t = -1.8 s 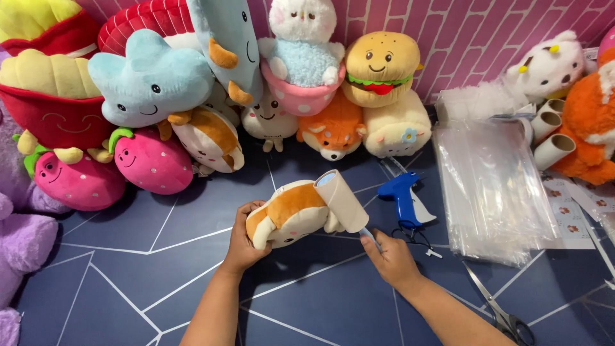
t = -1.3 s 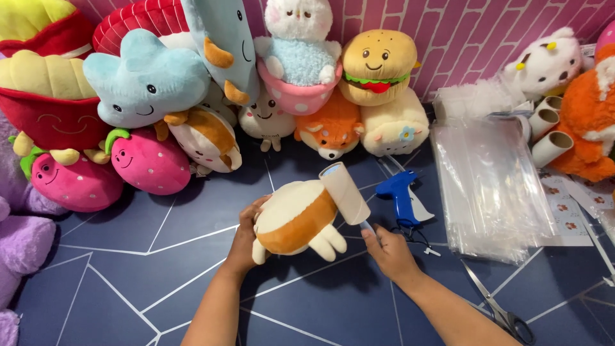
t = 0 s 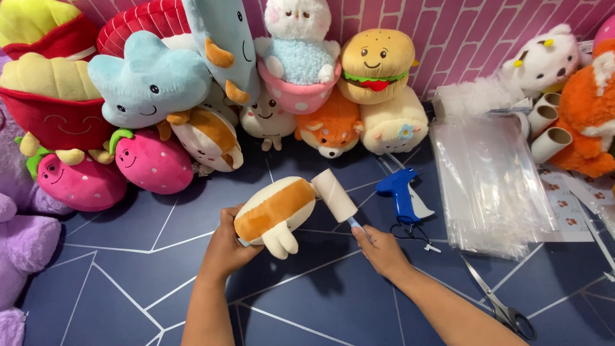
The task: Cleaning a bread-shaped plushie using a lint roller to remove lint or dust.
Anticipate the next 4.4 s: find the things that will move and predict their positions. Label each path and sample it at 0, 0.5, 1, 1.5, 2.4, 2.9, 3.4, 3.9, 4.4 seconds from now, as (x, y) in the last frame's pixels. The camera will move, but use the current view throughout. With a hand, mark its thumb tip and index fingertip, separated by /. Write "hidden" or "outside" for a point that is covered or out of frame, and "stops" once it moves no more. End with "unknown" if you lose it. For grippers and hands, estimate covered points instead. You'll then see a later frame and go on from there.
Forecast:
bread slice plushie: (275, 211) (290, 219) (293, 213) (288, 211) (298, 218) (293, 217) (293, 213) (299, 203) (292, 212)
lint roller with light blue handle: (339, 201) (338, 210) (336, 208) (338, 208) (348, 192) (318, 228) (344, 198) (319, 235) (341, 198)
left hand: (264, 242)/(240, 218) (293, 251)/(271, 207) (292, 247)/(279, 219) (284, 242)/(263, 211) (283, 293)/(265, 202) (291, 260)/(284, 210) (268, 241)/(266, 206) (289, 242)/(271, 209) (281, 246)/(257, 219)
right hand: (356, 227)/(363, 249) (356, 242)/(370, 249) (355, 239)/(368, 246) (358, 239)/(360, 244) (362, 222)/(371, 244) (344, 253)/(355, 251) (358, 226)/(362, 249) (346, 256)/(356, 249) (359, 226)/(369, 248)

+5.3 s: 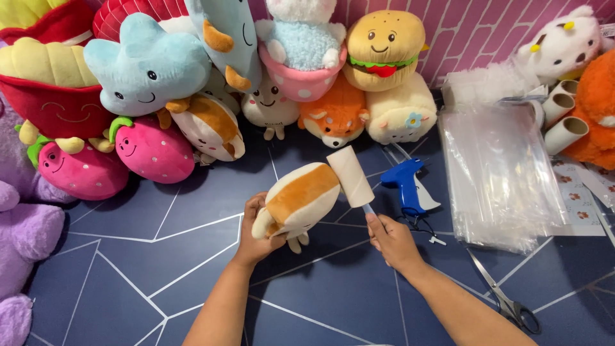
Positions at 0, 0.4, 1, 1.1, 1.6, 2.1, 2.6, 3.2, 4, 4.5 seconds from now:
bread slice plushie: (300, 200) (308, 204) (312, 206) (310, 206) (307, 202) (307, 202) (304, 198) (309, 202) (311, 201) (305, 200)
lint roller with light blue handle: (353, 184) (327, 211) (318, 233) (307, 245) (318, 242) (335, 232) (335, 216) (338, 208) (321, 228) (328, 219)
left hand: (289, 231)/(265, 207) (293, 222)/(280, 201) (290, 217)/(283, 188) (285, 216)/(285, 193) (279, 209)/(278, 193) (277, 212)/(277, 197) (276, 209)/(271, 188) (289, 218)/(277, 185) (284, 214)/(274, 184) (276, 215)/(274, 194)
right hand: (369, 215)/(372, 239) (351, 236)/(368, 241) (344, 250)/(361, 252) (339, 258)/(360, 260) (350, 247)/(368, 246) (361, 239)/(378, 239) (361, 229)/(379, 234) (363, 228)/(380, 234) (348, 241)/(367, 244) (354, 235)/(373, 240)

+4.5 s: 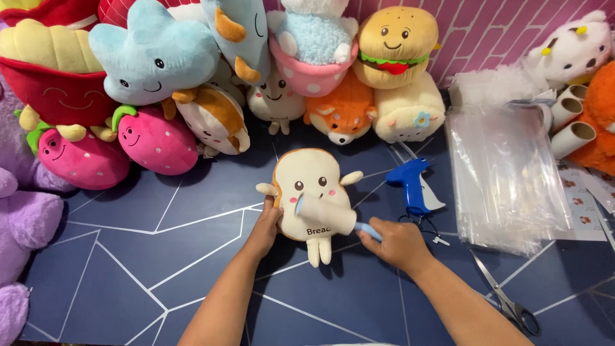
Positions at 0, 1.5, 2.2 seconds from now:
lint roller with light blue handle: (332, 216) (336, 222) (350, 193)
left hand: (280, 211)/(277, 189) (309, 229)/(289, 184) (300, 229)/(291, 189)
right hand: (358, 233)/(377, 239) (363, 234)/(381, 237) (368, 217)/(381, 228)

